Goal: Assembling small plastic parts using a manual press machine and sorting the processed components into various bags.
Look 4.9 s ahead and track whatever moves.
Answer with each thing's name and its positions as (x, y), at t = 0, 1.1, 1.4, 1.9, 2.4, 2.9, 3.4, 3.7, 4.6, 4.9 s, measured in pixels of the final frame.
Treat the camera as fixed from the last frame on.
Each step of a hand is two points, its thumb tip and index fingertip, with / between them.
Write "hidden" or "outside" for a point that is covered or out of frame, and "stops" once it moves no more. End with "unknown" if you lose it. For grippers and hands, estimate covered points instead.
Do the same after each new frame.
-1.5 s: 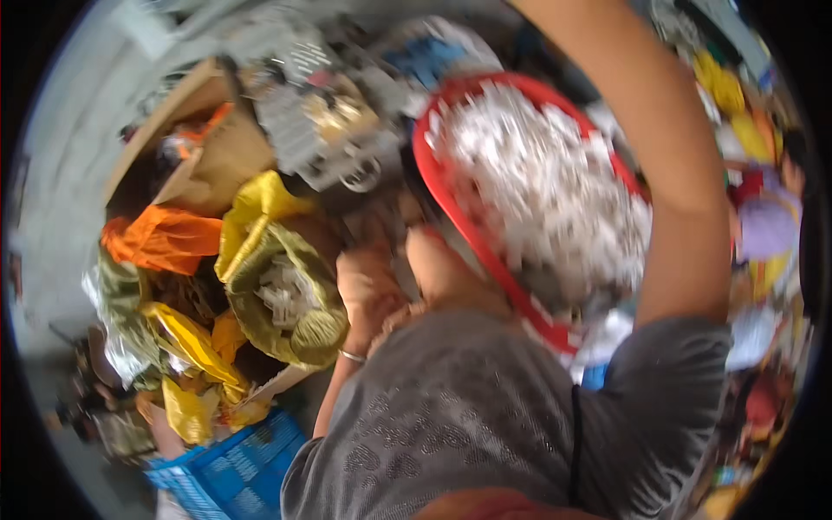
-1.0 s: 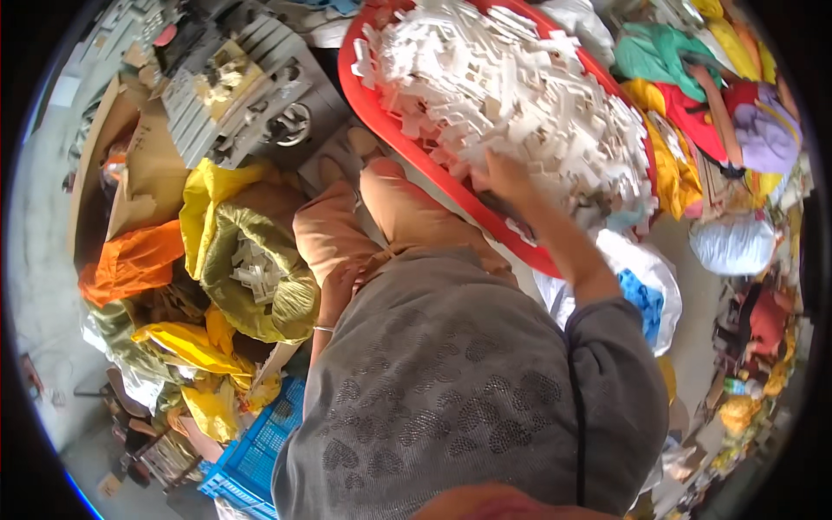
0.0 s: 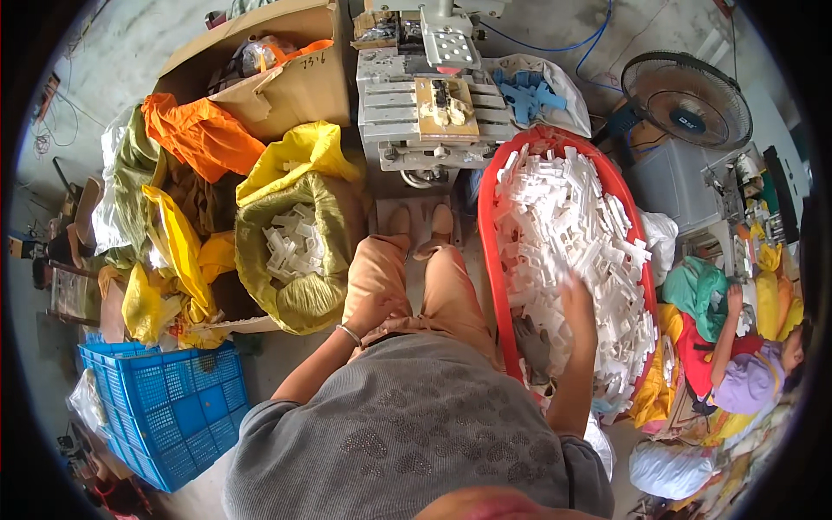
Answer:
white plastic toy gun shell: (556, 264) (454, 110) (454, 110) (454, 110) (454, 110) (454, 110) (454, 110) (454, 110) (454, 111) (402, 79)
white plastic toy gun shell: hidden hidden (610, 324) (588, 297) (557, 276) (522, 263) (556, 293) (572, 315) (566, 163) (500, 110)
left hand: (398, 302)/(401, 304) (380, 294)/(384, 295) (388, 296)/(391, 299) (382, 297)/(385, 297) (385, 302)/(385, 294) (385, 252)/(387, 247) (566, 487)/(575, 480) (588, 445)/(580, 437) (428, 120)/(427, 97) (367, 110)/(360, 91)
right hand: (562, 286)/(568, 271) (563, 301)/(567, 293) (598, 338)/(616, 325) (578, 317)/(589, 308) (562, 296)/(553, 285) (535, 282)/(524, 271) (569, 307)/(559, 298) (591, 333)/(581, 324) (573, 200)/(566, 179) (519, 145)/(524, 119)

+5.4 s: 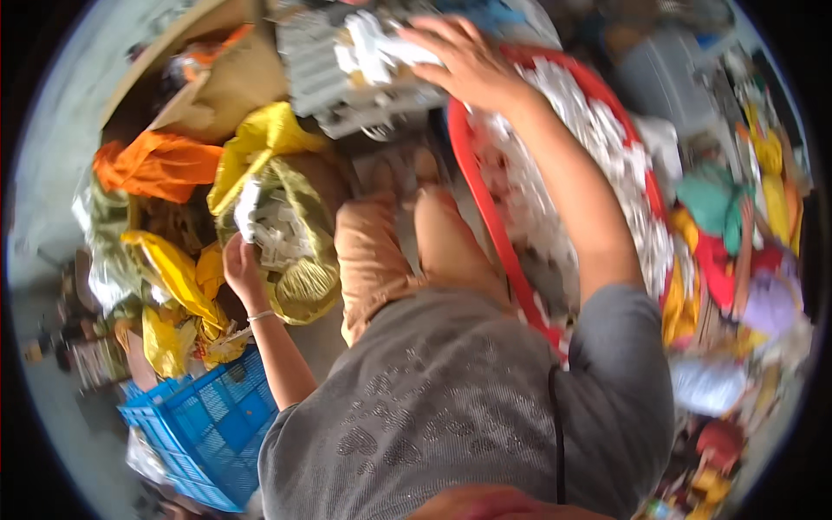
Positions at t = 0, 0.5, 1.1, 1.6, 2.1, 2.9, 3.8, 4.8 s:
white plastic toy gun shell: (381, 51) (379, 49) (379, 49) (379, 49) (384, 47) (258, 218) hidden hidden
white plastic toy gun shell: hidden hidden (543, 212) (549, 199) (561, 105) (373, 44) (373, 44) (382, 50)
white plastic toy gun shell: hidden hidden hidden hidden hidden hidden (575, 185) (565, 161)
left hand: (245, 243)/(242, 236) (254, 262)/(253, 258) (289, 242)/(293, 237) (293, 175)/(293, 166) (354, 64)/(349, 44) (247, 243)/(238, 237) (297, 237)/(302, 233) (349, 71)/(341, 48)
right hand: (424, 63)/(407, 32) (576, 245)/(584, 235) (558, 221)/(566, 212) (553, 220)/(557, 206) (572, 146)/(565, 125) (525, 98)/(525, 76) (559, 205)/(560, 205) (570, 186)/(568, 172)

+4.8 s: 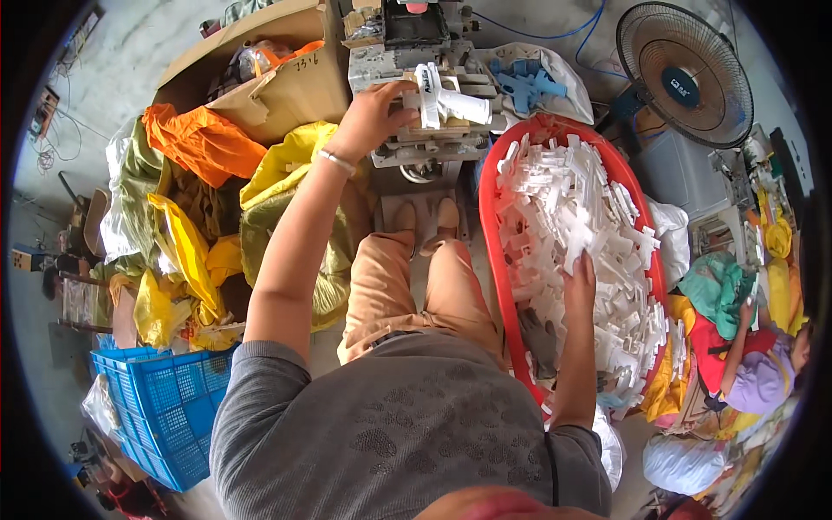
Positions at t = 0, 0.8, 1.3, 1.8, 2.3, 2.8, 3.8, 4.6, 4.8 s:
white plastic toy gun shell: (442, 101) (282, 208) hidden hidden hidden hidden hidden hidden hidden
white plastic toy gun shell: (578, 234) (447, 100) (446, 105) (446, 105) (446, 105) (409, 72) hidden hidden hidden
white plastic toy gun shell: hidden hidden hidden (576, 299) (572, 247) (524, 108) (447, 103) stops
white plastic toy gun shell: hidden hidden hidden hidden hidden hidden hidden (582, 251) (561, 250)
left hand: (412, 112)/(410, 91) (272, 236)/(266, 226) (293, 250)/(295, 243) (339, 273)/(339, 270) (376, 137)/(374, 120) (379, 104)/(371, 86) (316, 251)/(318, 248) (328, 252)/(330, 250) (334, 242)/(336, 240)
right hand: (578, 259)/(580, 246) (484, 126)/(478, 97) (591, 297)/(597, 278) (584, 312)/(585, 304) (578, 272)/(574, 257) (537, 147)/(538, 123) (550, 313)/(556, 300) (566, 274)/(581, 271) (551, 279)/(557, 266)

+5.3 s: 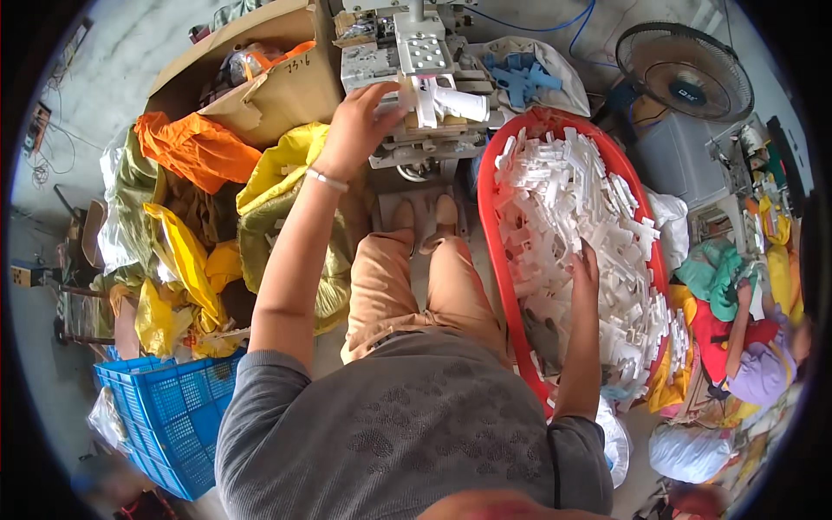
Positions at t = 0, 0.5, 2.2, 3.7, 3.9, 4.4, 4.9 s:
white plastic toy gun shell: (441, 101) (337, 111) hidden hidden hidden hidden hidden
white plastic toy gun shell: (571, 227) (464, 96) (437, 96) (328, 127) (290, 186) (291, 210) hidden
white plastic toy gun shell: hidden hidden (587, 311) (453, 95) (432, 96) (425, 95) (418, 92)
left hand: (400, 112)/(396, 92) (319, 146)/(309, 130) (338, 206)/(333, 204) (306, 160)/(299, 141) (277, 213)/(271, 203) (281, 237)/(277, 231) (277, 253)/(273, 249)
right hand: (575, 256)/(579, 240) (487, 119)/(483, 90) (597, 313)/(593, 308) (484, 122)/(477, 91) (468, 115)/(450, 90) (452, 105)/(434, 85) (571, 266)/(576, 260)

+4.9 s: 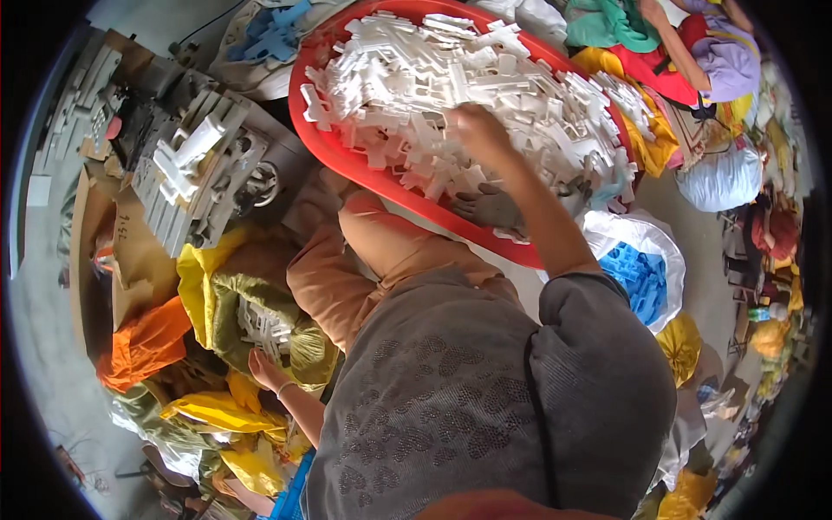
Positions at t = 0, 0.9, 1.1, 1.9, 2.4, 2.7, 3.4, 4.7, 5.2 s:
white plastic toy gun shell: (185, 159) (185, 159) (185, 159) (204, 145) (164, 271) (216, 317) hidden hidden hidden
white plastic toy gun shell: hidden hidden hidden (496, 93) (239, 113) (235, 121) (184, 158) (223, 117) (211, 298)
white plastic toy gun shell: hidden hidden hidden hidden hidden hidden hidden (341, 54) (199, 147)
left hand: (253, 349)/(250, 348) (258, 330)/(258, 324) (252, 330)/(252, 324) (182, 190)/(164, 180) (174, 310)/(164, 308) (225, 348)/(219, 346) (260, 324)/(258, 318) (178, 189)/(160, 182) (208, 338)/(203, 339)
right hand: (454, 132)/(454, 123) (527, 133)/(533, 114) (544, 173)/(535, 136) (508, 120)/(505, 101) (226, 136)/(197, 129) (234, 135)/(201, 125) (515, 146)/(522, 135) (357, 89)/(345, 57) (221, 131)/(185, 139)

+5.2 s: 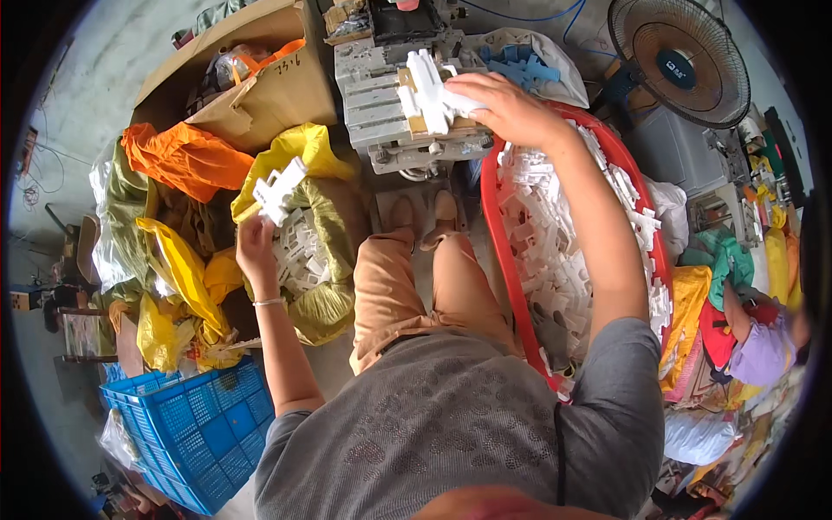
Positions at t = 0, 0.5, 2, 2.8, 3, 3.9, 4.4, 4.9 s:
white plastic toy gun shell: (278, 190) (289, 218) hidden hidden hidden hidden hidden hidden
white plastic toy gun shell: (434, 94) (426, 94) (428, 97) (390, 82) (301, 165) hidden hidden hidden
white plastic toy gun shell: hidden hidden (562, 268) (529, 120) (443, 90) (411, 85) stops
left hand: (269, 221)/(263, 217) (283, 245)/(280, 243) (330, 207)/(330, 201) (366, 116)/(355, 94) (290, 201)/(280, 189) (281, 256)/(278, 251) (321, 237)/(322, 232) (330, 235)/(332, 229)
right hand: (476, 110)/(451, 82) (452, 107)/(439, 80) (567, 290)/(574, 274) (560, 157)/(560, 131) (481, 110)/(469, 87) (570, 281)/(576, 273) (569, 266)/(576, 256) (581, 253)/(588, 238)

